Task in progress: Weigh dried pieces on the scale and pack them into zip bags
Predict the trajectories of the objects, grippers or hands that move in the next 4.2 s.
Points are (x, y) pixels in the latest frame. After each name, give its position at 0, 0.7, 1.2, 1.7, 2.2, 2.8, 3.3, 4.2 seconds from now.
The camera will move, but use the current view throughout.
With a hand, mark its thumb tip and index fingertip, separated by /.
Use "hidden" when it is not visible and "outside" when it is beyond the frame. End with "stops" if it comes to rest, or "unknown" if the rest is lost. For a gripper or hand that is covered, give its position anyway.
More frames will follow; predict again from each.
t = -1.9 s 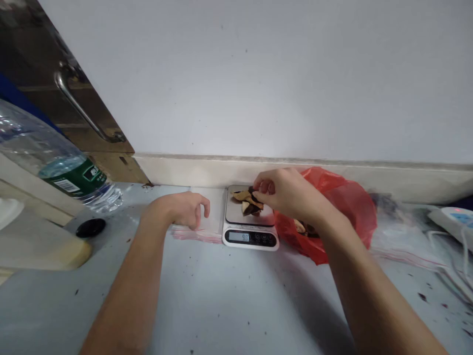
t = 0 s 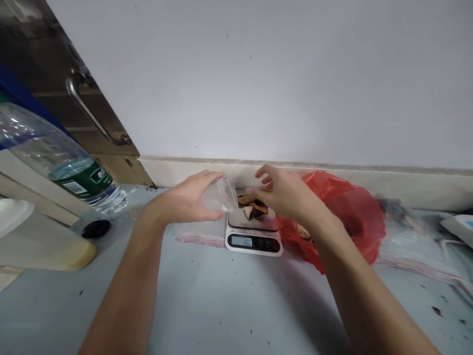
clear zip bag with red seal: (221, 196) (222, 207) (227, 207) (225, 200) (224, 208) (220, 207) (218, 205) (266, 205)
first portion of dried peel pieces: (253, 205) (255, 204) (249, 206) (243, 201) (233, 199) (236, 207) (224, 204) (265, 224)
left hand: (225, 213)/(223, 176) (225, 225)/(226, 192) (230, 228)/(231, 188) (229, 217)/(231, 184) (223, 223)/(227, 192) (219, 221)/(224, 193) (215, 220)/(217, 195) (248, 197)/(237, 185)
right hand: (247, 191)/(252, 184) (267, 213)/(257, 208) (258, 218)/(243, 215) (266, 206)/(257, 200) (236, 202)/(232, 198) (243, 202)/(235, 197) (235, 207)/(219, 192) (257, 184)/(278, 190)

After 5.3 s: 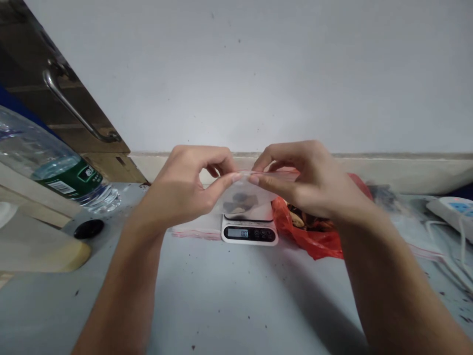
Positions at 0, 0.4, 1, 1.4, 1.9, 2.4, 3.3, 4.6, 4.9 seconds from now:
clear zip bag with red seal: (245, 195) (243, 195) (260, 196) (456, 154) (400, 216) stops
first portion of dried peel pieces: (241, 204) (235, 205) (239, 204) (373, 153) (386, 182) (396, 203) stops
second portion of dried peel pieces: hidden hidden hidden hidden hidden (296, 202) (321, 184) (244, 201) (244, 201)
left hand: (240, 174)/(231, 187) (221, 170)/(213, 182) (245, 167)/(247, 179) (326, 198)/(343, 195) (305, 210)/(302, 215) (290, 202)/(289, 210) (240, 191)/(241, 190) (208, 206)/(211, 201) (204, 232)/(204, 217)
right hand: (246, 176)/(255, 189) (258, 172)/(268, 182) (284, 199)/(279, 186) (429, 158)/(385, 146) (386, 197)/(358, 190) (296, 214)/(290, 201) (314, 191)/(313, 189) (262, 194)/(257, 192) (259, 207)/(250, 189)

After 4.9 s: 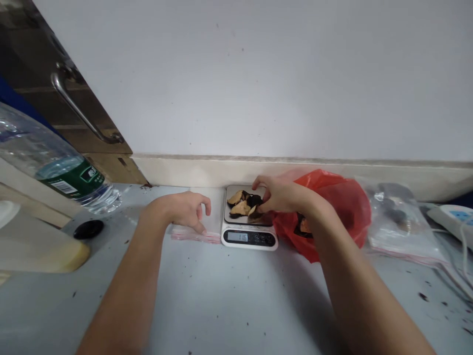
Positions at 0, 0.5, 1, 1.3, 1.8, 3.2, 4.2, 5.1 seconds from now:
clear zip bag with red seal: (198, 222) (198, 222) (198, 222) (198, 222) (198, 222) (199, 216) (230, 186) (220, 193)
dark dried peel piece: (254, 200) (255, 199) (266, 186) (277, 185) (294, 191) hidden hidden hidden
left hand: (204, 235)/(204, 220) (204, 233)/(203, 219) (197, 237)/(204, 222) (196, 236)/(205, 223) (198, 233)/(206, 224) (196, 205)/(198, 198) (227, 176)/(225, 173) (230, 215)/(224, 184)
right hand: (260, 211)/(250, 192) (266, 204)/(256, 194) (282, 195)/(267, 184) (290, 193)/(275, 185) (304, 193)/(288, 191) (279, 198)/(269, 193) (236, 183)/(227, 190) (255, 208)/(253, 193)

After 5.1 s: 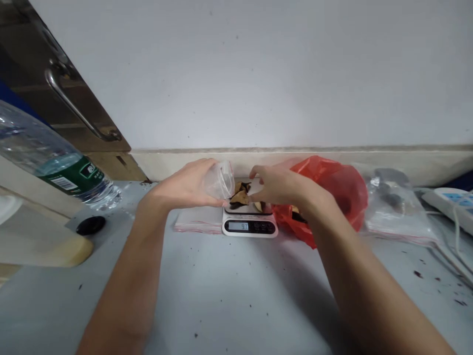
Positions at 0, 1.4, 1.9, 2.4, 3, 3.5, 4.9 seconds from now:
clear zip bag with red seal: (219, 183) (215, 189) (224, 192) (228, 191) (217, 187) (218, 184) (244, 169)
second portion of dried peel pieces: (245, 197) (239, 194) (248, 191) (250, 178) (209, 201) (211, 205) (243, 191)
left hand: (230, 204)/(223, 175) (229, 203)/(214, 188) (237, 211)/(222, 194) (244, 211)/(235, 189) (243, 194)/(229, 173) (237, 165)/(239, 162) (234, 164)/(225, 159)
right hand: (254, 197)/(252, 184) (240, 205)/(230, 203) (253, 199)/(247, 206) (240, 178)/(237, 176) (226, 177)/(223, 165) (239, 174)/(253, 172) (255, 143)/(276, 152)

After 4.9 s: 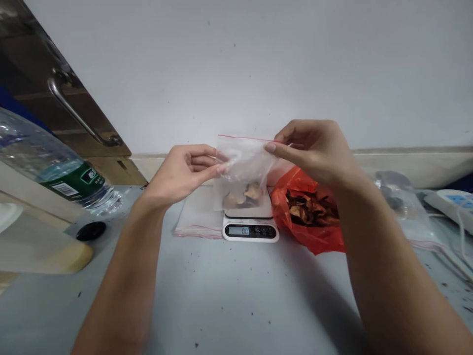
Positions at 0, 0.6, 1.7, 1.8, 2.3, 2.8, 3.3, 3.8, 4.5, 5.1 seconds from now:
clear zip bag with red seal: (244, 175) (246, 185) (247, 193) (247, 194) (241, 189) (244, 188) stops
second portion of dried peel pieces: (242, 196) (247, 203) (247, 205) (247, 205) (237, 204) (238, 203) (244, 204) (242, 200) (241, 202) (246, 205)
left hand: (234, 169)/(225, 164) (236, 165)/(229, 166) (242, 171)/(238, 181) (241, 172)/(235, 183) (221, 168)/(217, 179) (229, 167)/(226, 174) (240, 167)/(238, 174) (239, 165)/(235, 171) (236, 159)/(229, 165) (239, 164)/(238, 171)
right hand: (254, 149)/(276, 157) (258, 168)/(282, 164) (237, 173)/(250, 183) (238, 174)/(253, 183) (265, 169)/(272, 175) (260, 173)/(272, 176) (245, 174)/(258, 180) (251, 173)/(271, 177) (262, 168)/(280, 171) (248, 171)/(264, 176)

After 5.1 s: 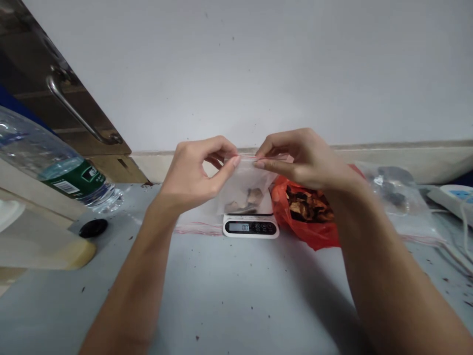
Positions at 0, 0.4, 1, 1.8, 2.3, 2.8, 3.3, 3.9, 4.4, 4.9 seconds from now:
clear zip bag with red seal: (246, 184) (248, 186) (257, 187) (244, 177) (229, 170) (247, 182) (290, 169) (392, 193) (386, 185) (425, 184)
second portion of dried peel pieces: (245, 201) (245, 202) (256, 204) (238, 192) (215, 188) (244, 197) (266, 187) (396, 169) (388, 166) (420, 169)
left hand: (238, 160)/(237, 167) (246, 162)/(240, 171) (242, 165)/(244, 173) (226, 153)/(229, 161) (218, 140)/(221, 145) (253, 162)/(252, 147) (243, 164)/(244, 154) (321, 204)/(327, 208) (316, 206)/(319, 213) (302, 201)/(303, 206)
right hand: (247, 167)/(263, 172) (241, 169)/(256, 175) (247, 165)/(257, 174) (262, 162)/(275, 167) (265, 166)/(273, 171) (249, 182)/(256, 191) (284, 180)/(270, 177) (379, 203)/(369, 174) (354, 194)/(350, 170) (310, 212)/(307, 215)

